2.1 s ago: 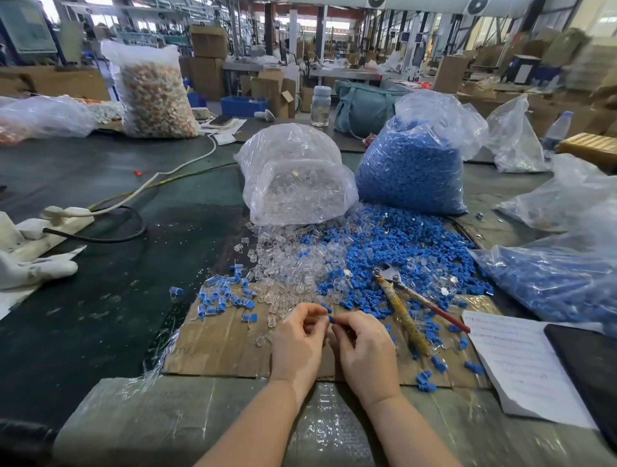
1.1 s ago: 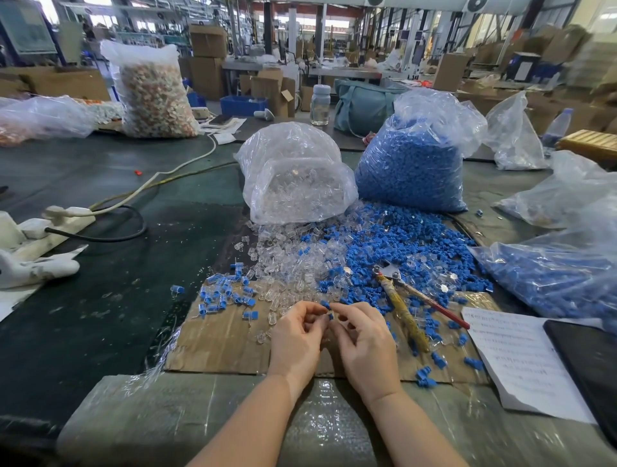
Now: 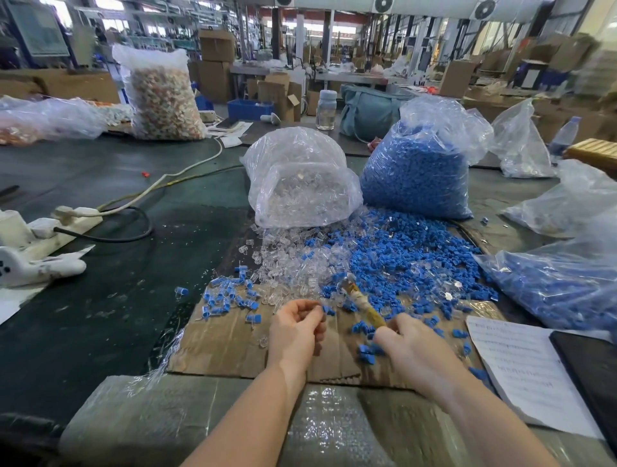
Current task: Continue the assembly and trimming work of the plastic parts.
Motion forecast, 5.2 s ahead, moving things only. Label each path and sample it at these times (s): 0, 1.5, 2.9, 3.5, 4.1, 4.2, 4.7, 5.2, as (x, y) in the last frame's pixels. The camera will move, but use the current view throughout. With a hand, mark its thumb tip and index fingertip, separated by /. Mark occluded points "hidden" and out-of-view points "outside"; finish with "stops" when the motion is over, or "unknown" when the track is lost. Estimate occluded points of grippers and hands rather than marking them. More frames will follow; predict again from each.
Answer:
pliers with yellow and red handles: (368, 308) (353, 337) (406, 314) (398, 302) (407, 316) stops
left hand: (319, 309)/(322, 306) (311, 305)/(314, 302) (248, 297)/(251, 283) (325, 312)/(328, 298) (328, 313)/(328, 307) (327, 315)/(328, 311) (328, 317)/(327, 303) (332, 326)/(336, 320)
right hand: (373, 328)/(382, 340) (367, 379)/(332, 350) (395, 321)/(411, 297) (380, 320)/(384, 299) (355, 319)/(343, 318) (351, 318)/(342, 318) (346, 325)/(341, 323) (344, 320)/(344, 323)

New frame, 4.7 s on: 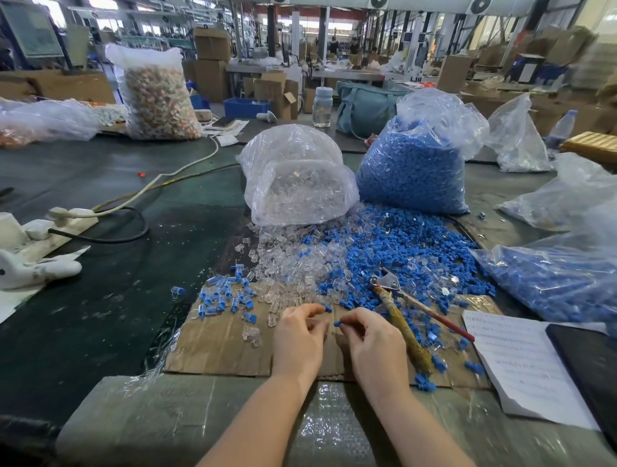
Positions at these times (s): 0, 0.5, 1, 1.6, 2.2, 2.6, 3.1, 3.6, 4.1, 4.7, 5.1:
pliers with yellow and red handles: (403, 311) (403, 311) (403, 311) (403, 311) (403, 311) (403, 311) (398, 308) (357, 303) (344, 316) stops
small blue plastic part: (337, 324) (336, 319) (334, 320) (335, 320) (337, 323) (335, 324) (332, 320) (316, 291) (306, 286) (302, 289) (301, 289)
left hand: (324, 314)/(324, 300) (329, 323)/(332, 317) (324, 318)/(323, 306) (330, 317)/(330, 310) (335, 323)/(335, 317) (333, 323)/(332, 318) (326, 322)/(323, 314) (312, 295)/(307, 287) (300, 287)/(295, 281) (298, 285)/(292, 279) (295, 288)/(291, 282)
right hand: (343, 321)/(337, 319) (340, 317)/(340, 320) (339, 314)/(342, 323) (335, 322)/(333, 306) (334, 325)/(330, 314) (340, 322)/(341, 304) (395, 319)/(426, 291) (360, 312)/(372, 328) (348, 339)/(348, 335) (362, 351)/(345, 341) (354, 342)/(334, 336)

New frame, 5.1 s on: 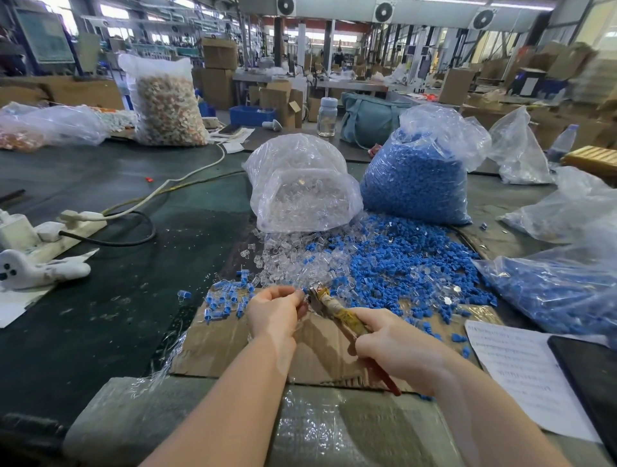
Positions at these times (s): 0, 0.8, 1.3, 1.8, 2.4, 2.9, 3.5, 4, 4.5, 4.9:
pliers with yellow and red handles: (349, 323) (347, 323) (392, 310) (396, 312) (406, 320) stops
small blue plastic part: (306, 296) (306, 295) (265, 297) hidden hidden hidden hidden hidden hidden hidden
left hand: (300, 294)/(297, 289) (303, 297)/(297, 290) (255, 291)/(263, 280) (294, 302)/(297, 287) (302, 312)/(316, 279) (319, 315)/(323, 293) (319, 312)/(324, 308) (319, 305)/(323, 301) (325, 310)/(323, 302) (327, 307)/(333, 306)
right hand: (358, 349)/(339, 343) (353, 350)/(318, 325) (382, 319)/(395, 287) (387, 319)/(401, 297) (365, 328)/(353, 324) (361, 323)/(351, 321) (351, 324)/(345, 319) (355, 330)/(348, 322) (361, 322)/(356, 321) (354, 329)/(351, 331)

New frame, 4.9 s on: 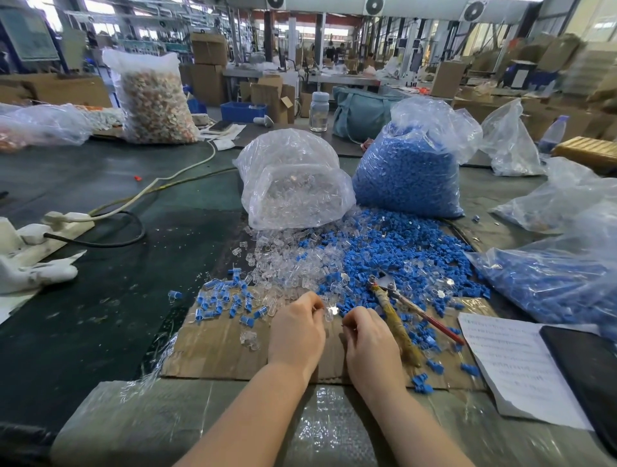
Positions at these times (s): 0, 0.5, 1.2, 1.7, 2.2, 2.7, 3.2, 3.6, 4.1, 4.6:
small blue plastic part: hidden hidden (343, 325) (341, 326) (335, 327) stops
small clear plastic part: hidden (324, 319) (334, 323) (329, 327) (328, 329) stops
left hand: (320, 303)/(325, 303) (325, 315)/(329, 300) (328, 317)/(338, 317) (326, 327)/(334, 324) stops
right hand: (348, 324)/(344, 327) (347, 326)/(345, 328) (346, 323)/(344, 326) (343, 325)/(344, 327) (340, 327)/(341, 329) (335, 332)/(338, 340) (333, 337)/(333, 334) (332, 339)/(324, 323) stops

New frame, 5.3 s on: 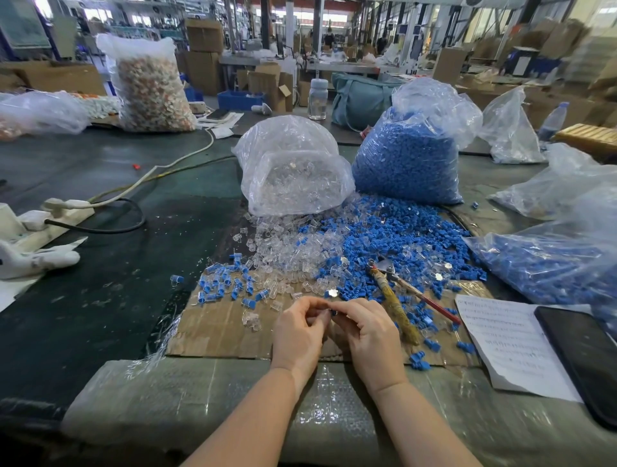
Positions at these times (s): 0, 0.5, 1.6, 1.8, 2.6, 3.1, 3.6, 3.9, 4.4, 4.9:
pliers with yellow and red handles: (397, 298) (397, 298) (348, 282) (343, 284) (342, 285) (342, 285) (339, 288) (336, 286) (371, 271) (386, 282)
small blue plastic part: (333, 312) (332, 311) (309, 258) (304, 259) (300, 256) (300, 259) (297, 263) (295, 264) (263, 269) hidden
left hand: (327, 312)/(334, 305) (329, 310)/(333, 304) (304, 265)/(307, 261) (299, 264)/(301, 260) (295, 260)/(298, 257) (295, 262)/(296, 259) (293, 266)/(295, 262) (291, 268)/(292, 264) (252, 269)/(258, 258) (271, 275)/(266, 255)
right hand: (326, 315)/(326, 304) (337, 318)/(333, 300) (350, 283)/(351, 297) (344, 302)/(342, 304) (361, 317)/(342, 301) (354, 318)/(319, 290) (349, 317)/(315, 286) (345, 329)/(323, 283) (362, 285)/(366, 257) (376, 286)/(388, 265)

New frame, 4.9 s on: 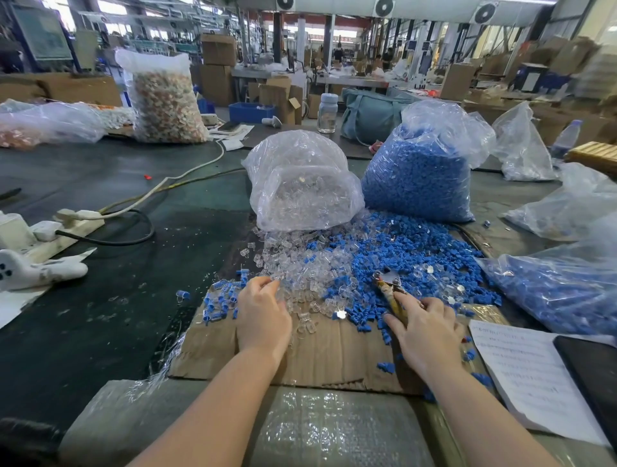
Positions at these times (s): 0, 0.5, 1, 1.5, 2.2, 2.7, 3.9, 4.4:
left hand: (278, 294)/(273, 273) (330, 314)/(338, 289) (326, 304)/(328, 282) (320, 303)/(323, 293) (337, 326)/(338, 320) (335, 329)/(338, 322) (333, 328)/(335, 324) (335, 332)/(343, 329)
right hand: (386, 308)/(398, 286) (371, 322)/(364, 323) (365, 321)/(356, 322) (349, 342)/(354, 343) (351, 337)/(350, 337) (351, 331)/(356, 339) (345, 332)/(351, 341) (344, 334)/(350, 343)

